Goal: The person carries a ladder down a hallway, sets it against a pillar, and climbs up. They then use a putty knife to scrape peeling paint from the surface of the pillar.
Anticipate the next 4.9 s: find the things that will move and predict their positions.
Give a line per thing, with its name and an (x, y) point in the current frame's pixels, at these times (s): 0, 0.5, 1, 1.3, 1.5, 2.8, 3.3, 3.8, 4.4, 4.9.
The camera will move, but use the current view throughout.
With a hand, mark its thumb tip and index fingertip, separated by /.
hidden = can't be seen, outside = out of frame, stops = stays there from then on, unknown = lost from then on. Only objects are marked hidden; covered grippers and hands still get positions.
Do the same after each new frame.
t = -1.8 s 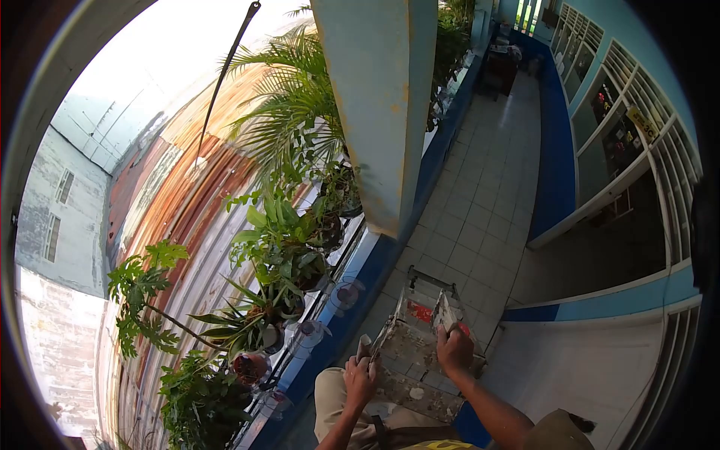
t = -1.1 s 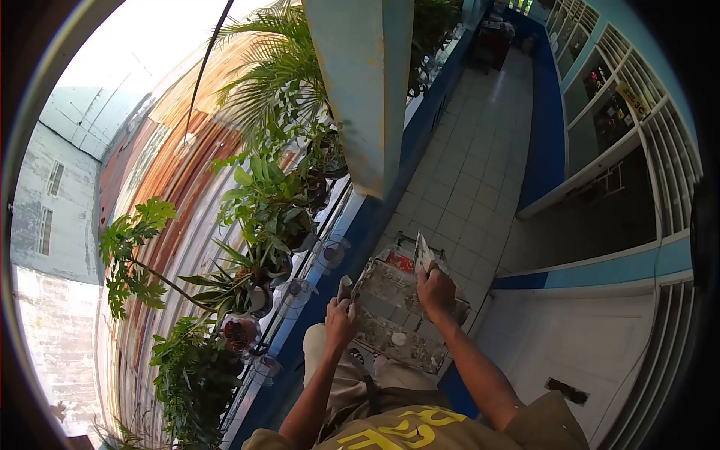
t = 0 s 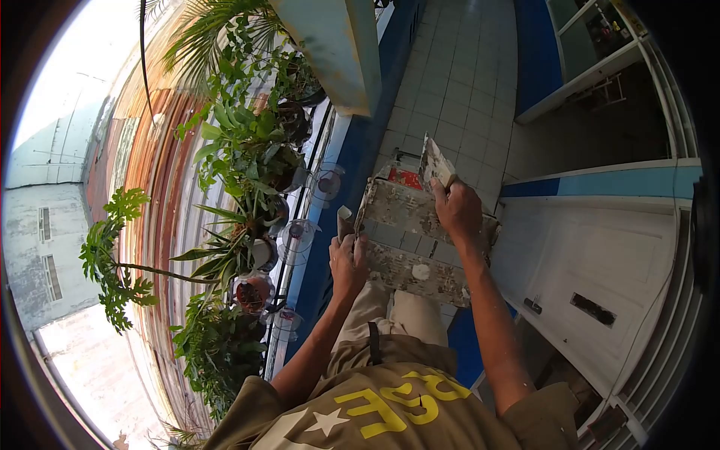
wide paint-stained putty knife: (436, 164) (435, 167) (433, 170) (428, 170) (429, 168) hidden hidden hidden (465, 246) (453, 247)
folded piece of sandpaper: (344, 222) (346, 222) (346, 223) (345, 230) (340, 231) (314, 250) (329, 248) (342, 245) (348, 241) (349, 239)
left hand: (363, 237)/(359, 242) (365, 241)/(358, 244) (360, 261)/(353, 237) (362, 254)/(361, 244) (365, 247)/(359, 240) (354, 281)/(335, 248) unknown
right hand: (435, 180)/(445, 193) (436, 184)/(444, 192) (433, 190)/(443, 188) (432, 190)/(443, 184) (431, 186)/(442, 181) (429, 197)/(447, 191) unknown

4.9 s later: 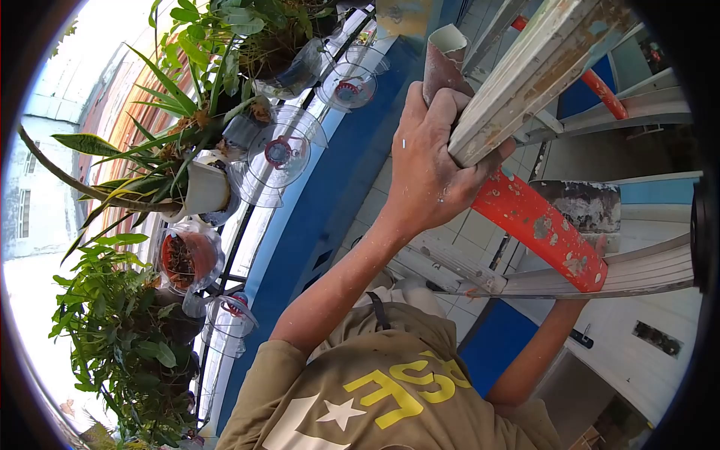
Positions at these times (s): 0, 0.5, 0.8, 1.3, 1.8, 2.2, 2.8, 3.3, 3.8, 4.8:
wide paint-stained putty knife: (579, 211) (575, 221) (566, 216) (565, 214) (568, 223) (578, 227) (615, 209) (611, 238) (609, 250) (529, 89)
folded piece of sandpaper: (446, 61) hidden hidden hidden (438, 80) (434, 79) (425, 277) (430, 276) (404, 282) hidden
left hand: (504, 152)/(475, 116) (498, 134)/(480, 102) (497, 133)/(475, 120) (497, 133)/(470, 100) (500, 136)/(461, 112) (492, 135)/(461, 107) (458, 270)/(441, 261) (458, 270)/(431, 252) (424, 267)/(401, 268) (422, 262)/(404, 275)
right hand: (602, 239)/(585, 234) (613, 251)/(606, 227) (609, 262)/(600, 232) (599, 249)/(592, 228) (598, 258)/(592, 233) (596, 265)/(593, 240) (603, 221)/(594, 191) (603, 254)/(587, 230) (604, 254)/(596, 238) (543, 91)/(533, 91)

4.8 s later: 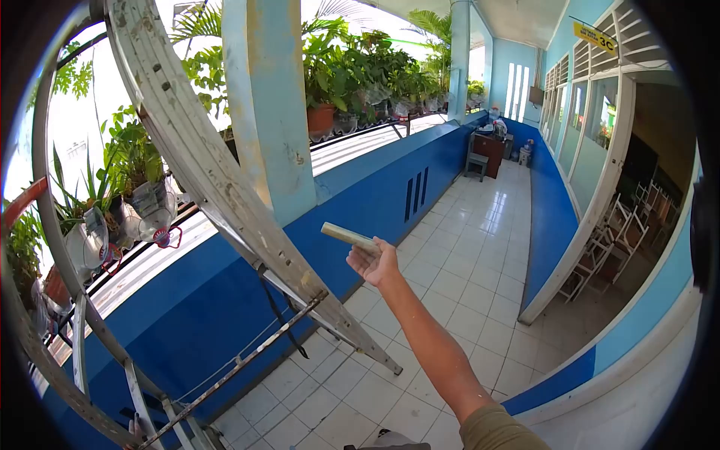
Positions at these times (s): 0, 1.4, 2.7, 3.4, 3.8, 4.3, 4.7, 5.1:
aluminum stepladder with red rungs: (180, 259) (175, 278) (225, 184) (349, 260) stops
wide paint-stained putty knife: (351, 238) (294, 292) (362, 226) (478, 174) (416, 185) (296, 189) (324, 229) (285, 250)
folded piece of sandpaper: hidden hidden hidden (237, 397) outside outside outside outside
left hand: (147, 409)/(128, 406) (162, 423)/(157, 427) (253, 358)/(222, 365) (253, 380)/(221, 399) outside outside outside (147, 444)/(148, 444)
right hand: (376, 236)/(363, 242) (299, 271)/(288, 276) (373, 206)/(366, 210) (472, 177)/(475, 176) (391, 187)/(405, 171) (290, 178)/(314, 175) (336, 207)/(335, 209) (300, 232)/(299, 238)

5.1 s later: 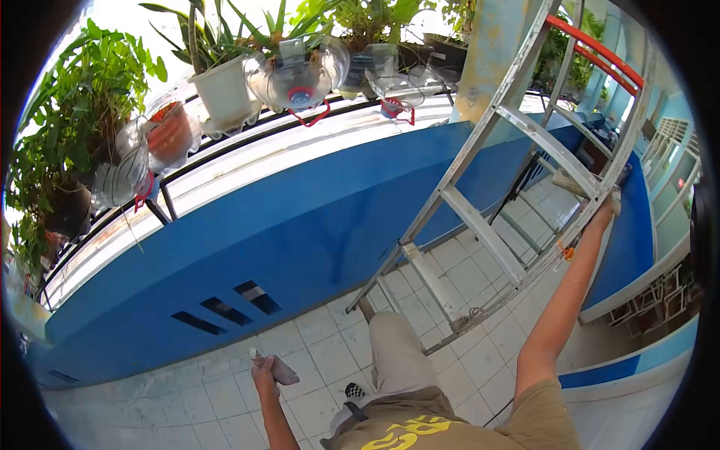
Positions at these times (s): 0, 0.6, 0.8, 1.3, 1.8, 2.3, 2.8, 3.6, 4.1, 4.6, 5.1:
wide paint-stained putty knife: (583, 187) (588, 195) (578, 206) (562, 227) hidden hidden hidden hidden hidden hidden hidden
folded piece of sandpaper: (277, 368) (437, 83) (498, 33) (524, 36) (528, 40) (525, 40) (522, 41) (516, 38) (521, 38) hidden hidden
left hand: (271, 357)/(269, 357) (452, 91)/(448, 93) (507, 39)/(504, 38) (533, 35)/(531, 49) (541, 37)/(538, 51) (540, 56)/(531, 64) (537, 35)/(526, 56) (532, 30)/(520, 58) (525, 24)/(522, 55) (544, 45)/(553, 61) (564, 43)/(568, 58)
right hand: (610, 186)/(597, 185) (606, 205)/(593, 201) (596, 231)/(588, 226) (582, 249)/(578, 255) (683, 153)/(682, 161) unknown

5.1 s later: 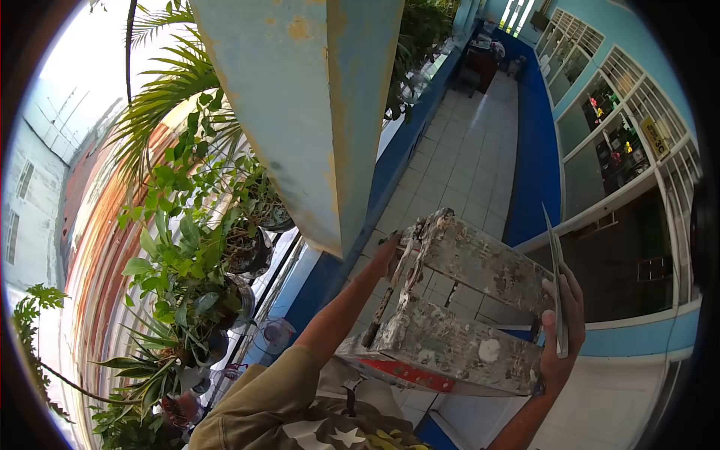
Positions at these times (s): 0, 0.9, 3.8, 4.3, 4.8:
wide paint-stained putty knife: (557, 281) (552, 289) hidden (490, 243) (491, 240)
left hand: (403, 225)/(407, 240) (405, 289)/(392, 291) unknown
right hand: (549, 309)/(558, 275) (540, 325)/(555, 286) unknown

